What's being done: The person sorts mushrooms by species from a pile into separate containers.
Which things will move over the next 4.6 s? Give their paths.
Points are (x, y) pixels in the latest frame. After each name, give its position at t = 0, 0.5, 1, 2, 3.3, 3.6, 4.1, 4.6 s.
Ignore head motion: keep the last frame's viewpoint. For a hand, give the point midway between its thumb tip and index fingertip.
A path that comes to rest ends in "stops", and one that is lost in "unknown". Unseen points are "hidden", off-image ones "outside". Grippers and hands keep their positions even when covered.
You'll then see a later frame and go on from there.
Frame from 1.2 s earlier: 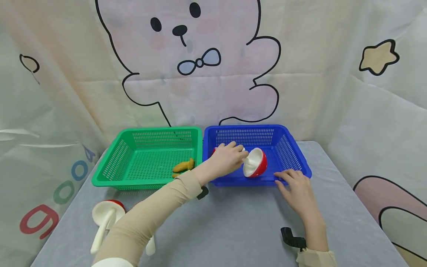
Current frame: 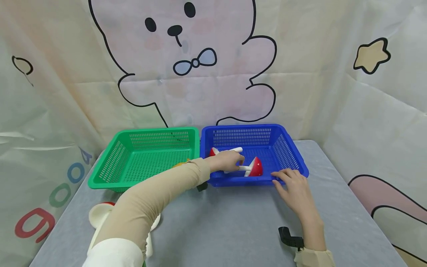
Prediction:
red-capped toy mushroom with white stem: (151, 228) (151, 228) (151, 228) (151, 228) (151, 228) (151, 228) (151, 228) (132, 230)
left hand: (245, 169) (244, 168) (239, 172) (215, 188) (172, 212) (163, 218) (151, 224) (149, 230)

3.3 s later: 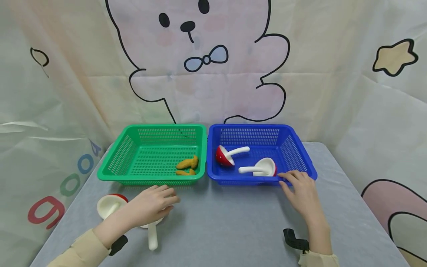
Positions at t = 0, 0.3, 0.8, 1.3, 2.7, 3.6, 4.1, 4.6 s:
red-capped toy mushroom with white stem: (152, 225) (152, 225) (152, 225) (152, 219) (164, 215) (201, 191) (218, 175) (233, 159)
left hand: (178, 208) (170, 213) (157, 219) (156, 224) (174, 221) (212, 199) (229, 187) (245, 170)

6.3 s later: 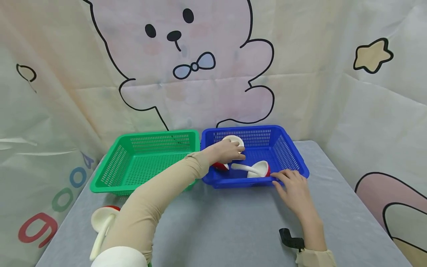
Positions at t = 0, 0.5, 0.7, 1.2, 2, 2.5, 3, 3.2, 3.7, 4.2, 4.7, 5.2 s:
red-capped toy mushroom with white stem: (103, 226) (103, 226) (103, 226) (103, 226) (103, 226) (103, 226) (103, 226) (103, 226) (99, 224) (99, 224) (102, 223) (106, 216)
left hand: (243, 160) (237, 168) (233, 170) (221, 170) (185, 179) (150, 186) (120, 202) (113, 211) (104, 226) (105, 230) (107, 228) (112, 222)

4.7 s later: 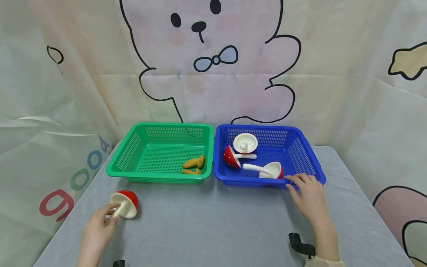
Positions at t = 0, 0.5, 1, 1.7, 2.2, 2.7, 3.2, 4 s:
red-capped toy mushroom with white stem: (121, 208) (127, 202) (142, 191) (184, 167) (214, 159) (245, 155) (262, 154) (265, 158)
left hand: (119, 213) (125, 208) (139, 197) (180, 174) (210, 163) (241, 159) (260, 156) (263, 158)

